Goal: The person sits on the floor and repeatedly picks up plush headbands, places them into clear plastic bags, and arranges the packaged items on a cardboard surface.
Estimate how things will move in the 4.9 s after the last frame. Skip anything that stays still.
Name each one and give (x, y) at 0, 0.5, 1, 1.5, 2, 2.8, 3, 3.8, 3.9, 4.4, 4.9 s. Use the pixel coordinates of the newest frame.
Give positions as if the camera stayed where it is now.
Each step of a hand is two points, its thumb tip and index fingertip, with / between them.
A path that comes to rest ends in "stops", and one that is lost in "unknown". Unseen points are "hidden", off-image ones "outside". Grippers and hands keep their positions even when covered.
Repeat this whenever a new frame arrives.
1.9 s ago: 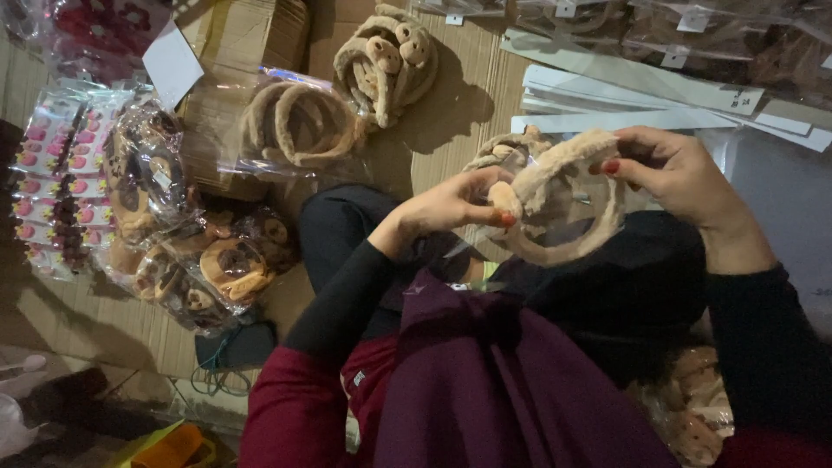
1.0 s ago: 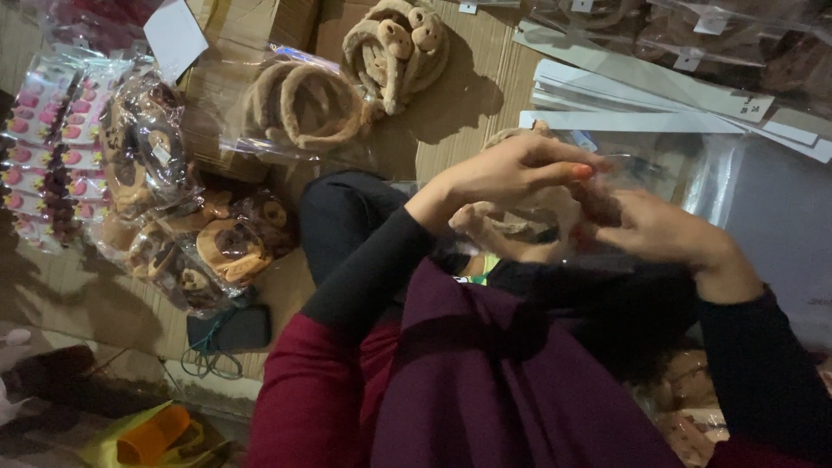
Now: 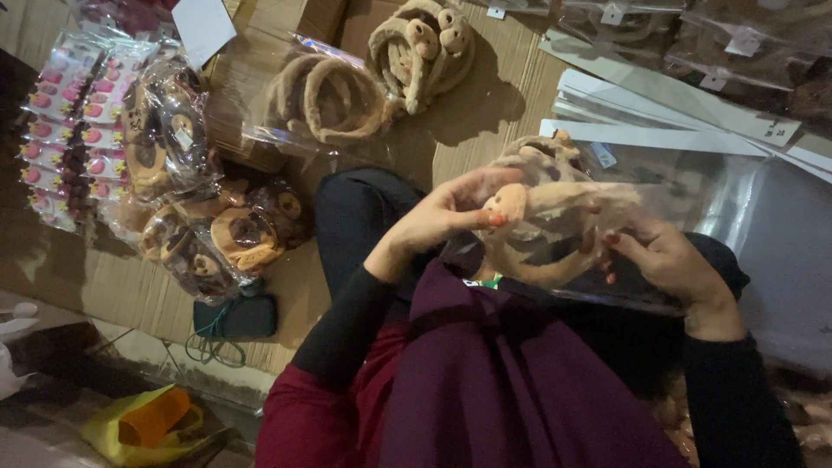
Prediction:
tan plush bear headband: (556, 231) (558, 230) (548, 231) (545, 234) (534, 232) (516, 190) (532, 197) (480, 205) (435, 148) (361, 114) (377, 117)
clear plastic bag: (578, 237) (577, 237) (568, 240) (570, 242) (557, 236) (541, 185) (554, 180) (479, 196) (426, 151) (355, 121) (371, 123)
left hand: (500, 220)/(519, 179) (495, 204)/(512, 197) (497, 238)/(510, 200) (509, 236)/(507, 224) (510, 236)/(509, 220) (477, 209)/(481, 210) (443, 187)/(416, 154) (414, 168)/(429, 158) (361, 146)/(369, 135) (311, 145)/(309, 132) (314, 135)/(310, 126)
right hand: (609, 236)/(594, 236) (615, 229)/(617, 179) (607, 228)/(609, 176) (600, 230)/(605, 182) (589, 234)/(589, 191) (614, 205)/(605, 182) (628, 205)/(617, 187) (679, 185)/(665, 173) (699, 183)/(693, 175) (656, 208)/(650, 202) (651, 207)/(645, 202)

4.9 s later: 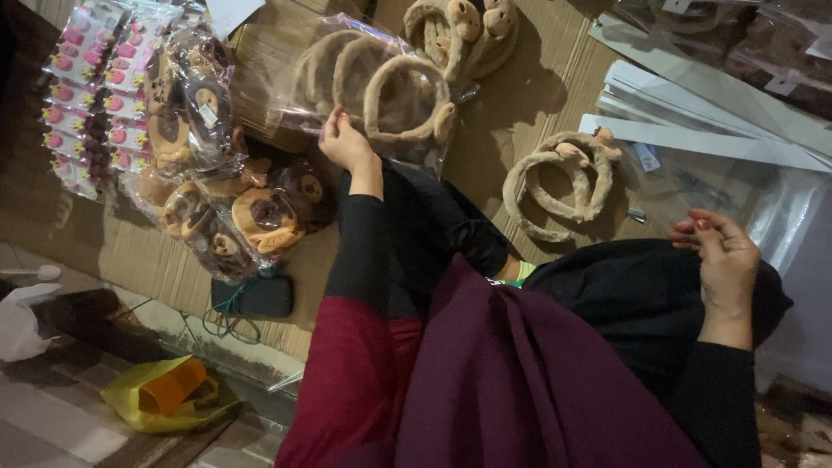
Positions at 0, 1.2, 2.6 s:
clear plastic bag: (400, 107) (418, 119) (418, 119)
stack of tan plush headbands: (460, 35) (477, 16) (557, 59)
left hand: (341, 116)/(337, 106) (478, 43)/(480, 34) (323, 130)/(321, 131)

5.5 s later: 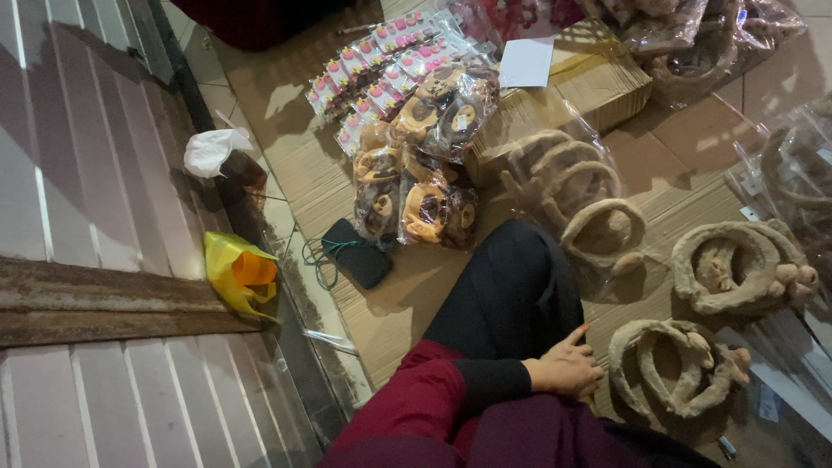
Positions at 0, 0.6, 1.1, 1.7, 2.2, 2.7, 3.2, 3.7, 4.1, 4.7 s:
tan plush bear headband: (657, 369) (657, 369) (657, 369) (657, 369) (657, 369) (657, 369) (657, 369) (657, 369) (653, 358) (738, 397)
clear plastic bag: hidden hidden hidden hidden hidden outside outside (630, 340) (621, 284) (635, 274)
left hand: (600, 384)/(592, 378) (601, 381)/(594, 375) (598, 394)/(598, 378) (596, 250)/(619, 260) (605, 260)/(625, 266) (604, 265)/(617, 268) (619, 284)/(626, 276) (630, 355)/(643, 358) (578, 259)/(592, 271) (601, 252)/(619, 263)

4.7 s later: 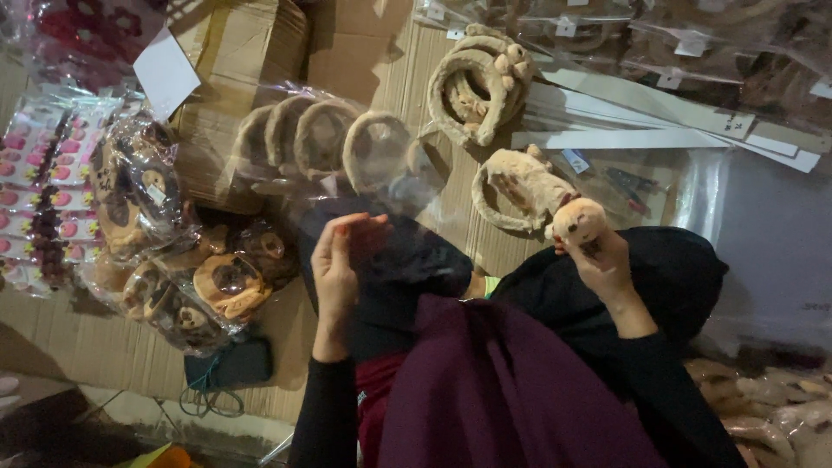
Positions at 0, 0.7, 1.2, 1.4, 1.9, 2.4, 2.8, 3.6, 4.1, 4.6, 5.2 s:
tan plush bear headband: (546, 202) (479, 219) (490, 262) (486, 260) (531, 247) (698, 162) (666, 178) (599, 199) (598, 192) (598, 189) (585, 197)
clear plastic bag: (383, 214) (475, 220) (524, 240) (511, 250) (501, 257) (485, 192) (531, 224) (555, 267) (557, 245) (565, 264) (567, 224)
left hand: (342, 227)/(366, 218) (464, 242)/(458, 217) (474, 279)/(479, 246) (458, 277)/(467, 243) (435, 249)/(454, 236) (445, 204)/(452, 198) (499, 221)/(517, 221) (493, 250)/(511, 247) (508, 225)/(522, 222) (524, 259)/(538, 226) (539, 240)/(533, 207)
right hand: (562, 240)/(572, 235) (506, 261)/(510, 254) (538, 255)/(539, 220) (574, 248)/(534, 226) (572, 247)/(559, 240) (660, 209)/(703, 193) (674, 188)/(664, 173) (633, 196)/(620, 195) (642, 193)/(637, 186) (657, 180)/(662, 195) (645, 215)/(653, 188)

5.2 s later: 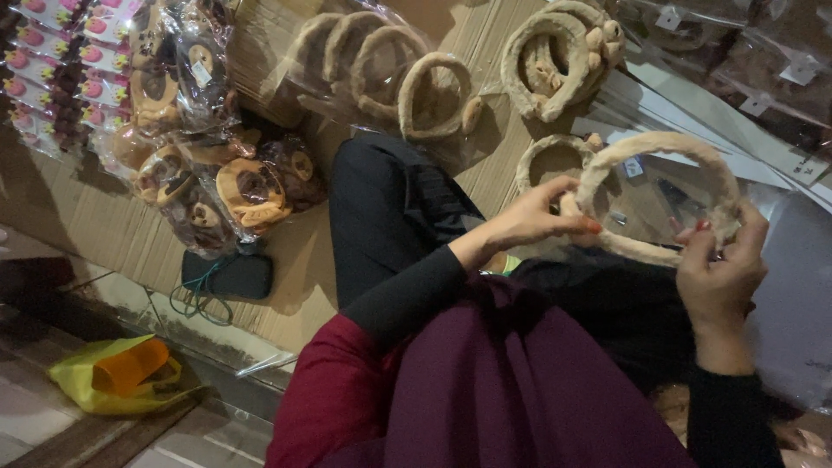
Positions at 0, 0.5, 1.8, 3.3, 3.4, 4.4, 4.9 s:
tan plush bear headband: (654, 198) (650, 214) (647, 199) (602, 202) (601, 198) (597, 193) (575, 179)
clear plastic bag: (624, 221) (633, 219) (618, 206) (566, 189) (556, 182) (569, 184) (556, 172)
left hand: (594, 228)/(591, 195) (587, 233)/(576, 206) (531, 156)/(484, 98) (534, 182)/(526, 143) (534, 181)/(523, 139) (516, 193)/(527, 136) (502, 168)/(526, 144)
right hand: (708, 231)/(728, 206) (698, 247)/(690, 223) (715, 222)/(731, 200) (651, 236)/(653, 221) (648, 233)/(643, 218) (617, 246)/(623, 220) (644, 243)/(656, 215)

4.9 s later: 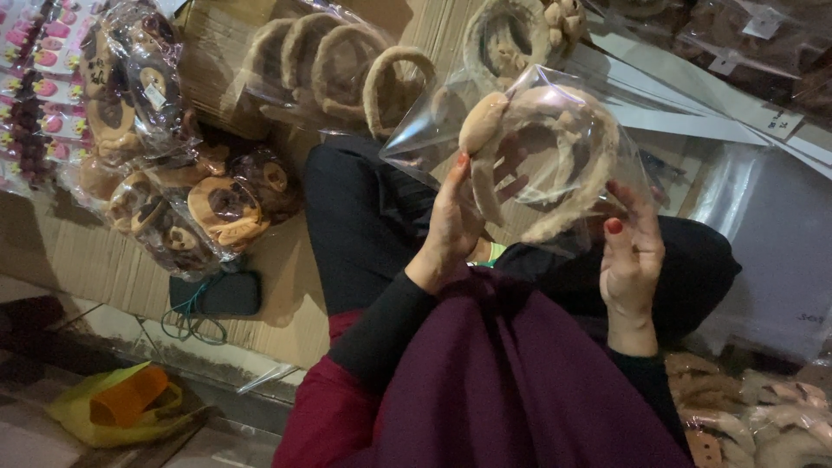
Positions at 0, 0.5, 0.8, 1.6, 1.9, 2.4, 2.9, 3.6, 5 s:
tan plush bear headband: (539, 161) (533, 167) (548, 187) (576, 240) (562, 246) (563, 238) (546, 225) (550, 225) (525, 218)
clear plastic bag: (520, 156) (523, 161) (526, 182) (562, 233) (562, 246) (560, 242) (538, 229) (545, 229) (541, 217)
left hand: (464, 159)/(488, 131) (464, 162)/(493, 144) (468, 172)/(494, 158) (380, 165)/(487, 112) (511, 243)/(528, 194) (527, 250)/(532, 214) (527, 245)/(527, 203) (523, 221)/(523, 209) (492, 220)/(500, 198)
right hand: (615, 218)/(625, 189) (623, 226)/(608, 215) (574, 276)/(568, 209) (544, 284)/(559, 226) (542, 287)/(549, 233) (557, 294)/(535, 257) (516, 245)/(502, 243) (547, 247)/(532, 226) (523, 266)/(525, 251)

